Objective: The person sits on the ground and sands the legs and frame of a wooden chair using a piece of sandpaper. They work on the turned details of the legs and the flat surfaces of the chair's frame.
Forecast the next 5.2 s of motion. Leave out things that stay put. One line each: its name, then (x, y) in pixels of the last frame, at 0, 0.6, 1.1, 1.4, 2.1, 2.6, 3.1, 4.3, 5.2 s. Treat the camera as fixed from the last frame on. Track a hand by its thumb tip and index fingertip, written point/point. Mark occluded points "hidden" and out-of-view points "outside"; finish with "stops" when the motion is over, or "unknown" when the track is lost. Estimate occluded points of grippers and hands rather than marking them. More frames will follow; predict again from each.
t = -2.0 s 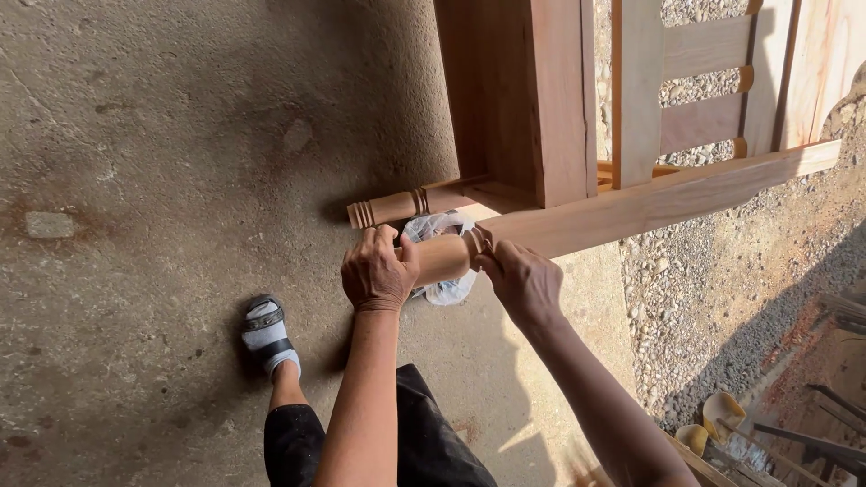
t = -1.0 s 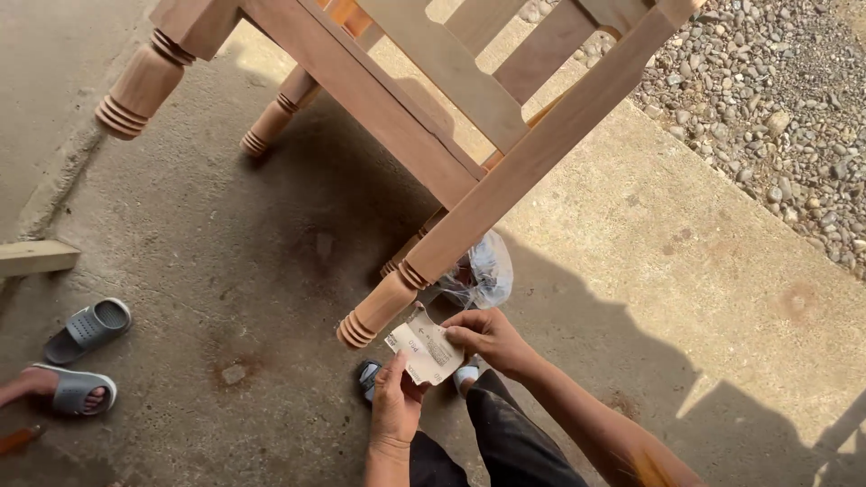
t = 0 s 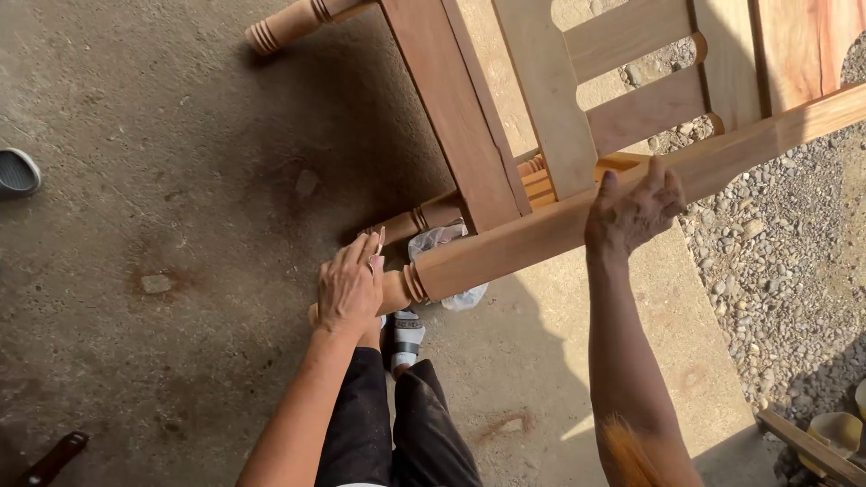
small piece of sandpaper: (379, 243) (433, 241) (436, 235) (433, 247) (465, 217) (434, 233) (484, 227) (486, 226) (495, 235)
left hand: (387, 262)/(381, 236) (438, 245)/(435, 250) (449, 231)/(441, 253) (444, 234)/(441, 252) (464, 219)/(457, 247) (430, 241)/(432, 259) (491, 225)/(494, 250) (494, 224)/(497, 244) (504, 240)/(490, 236)
right hand: (590, 177)/(632, 164) (621, 156)/(631, 153) (626, 160)/(635, 156) (623, 155)/(633, 152) (626, 146)/(634, 143) (616, 146)/(626, 146) (626, 148)/(634, 146) (619, 161)/(637, 154) (623, 152)/(640, 145)

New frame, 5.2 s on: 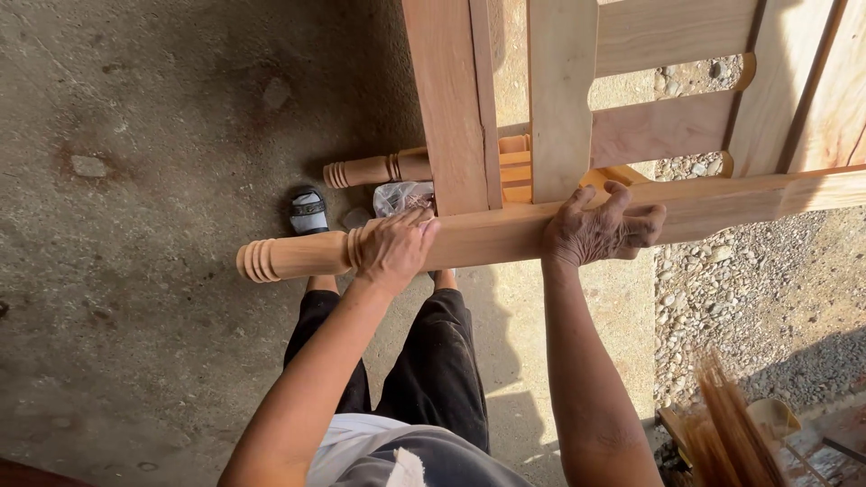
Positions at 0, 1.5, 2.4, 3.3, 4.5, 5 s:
small piece of sandpaper: (425, 216) (552, 215) (420, 215) (517, 202) (618, 219) (594, 227)
left hand: (430, 225)/(422, 215) (565, 257)/(578, 226) (442, 247)/(454, 221) (526, 200)/(520, 207) (610, 249)/(610, 211) (589, 235)/(616, 210)
right hand: (590, 191)/(608, 192) (733, 228)/(771, 239) (742, 220)/(779, 227) (726, 223)/(764, 237) (723, 232)/(761, 244) (723, 232)/(759, 246)

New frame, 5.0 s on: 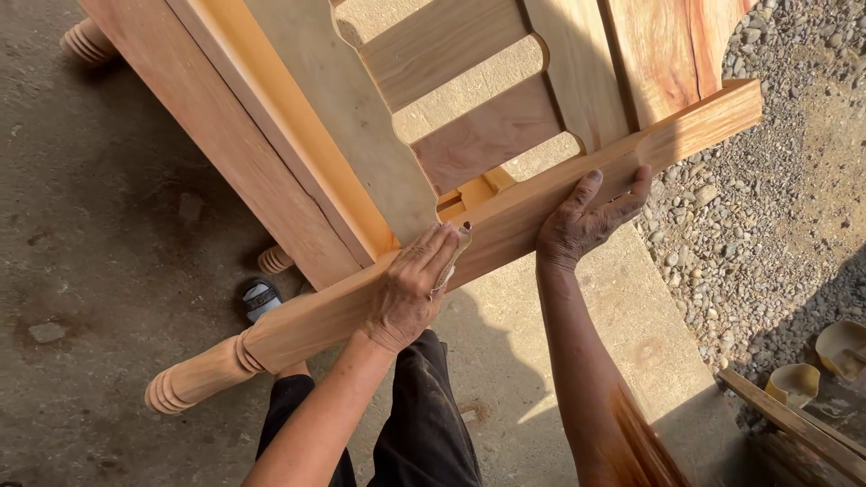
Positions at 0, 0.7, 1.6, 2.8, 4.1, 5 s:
small piece of sandpaper: (452, 252) (517, 227) (510, 241) (631, 173) (633, 188) (634, 200)
left hand: (453, 261)/(462, 224) (494, 242)/(517, 205) (500, 247)/(520, 213) (607, 214)/(631, 166) (617, 200)/(634, 165) (617, 205)/(644, 170)
right hand: (598, 175)/(645, 168) (597, 182)/(643, 175) (617, 202)/(639, 184) (602, 208)/(578, 187) (661, 197)/(618, 183) (723, 133)/(680, 119)

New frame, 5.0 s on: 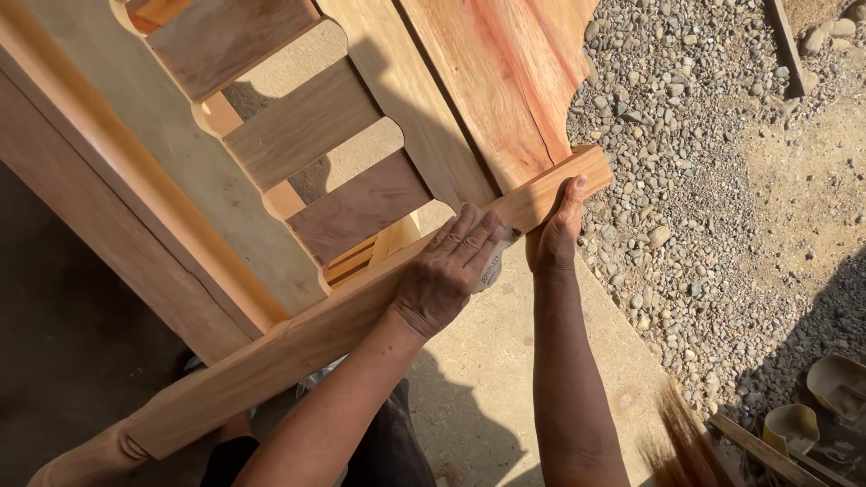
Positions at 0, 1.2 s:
small piece of sandpaper: (490, 252) (457, 259)
left hand: (476, 256)/(495, 222) (455, 277)/(464, 250)

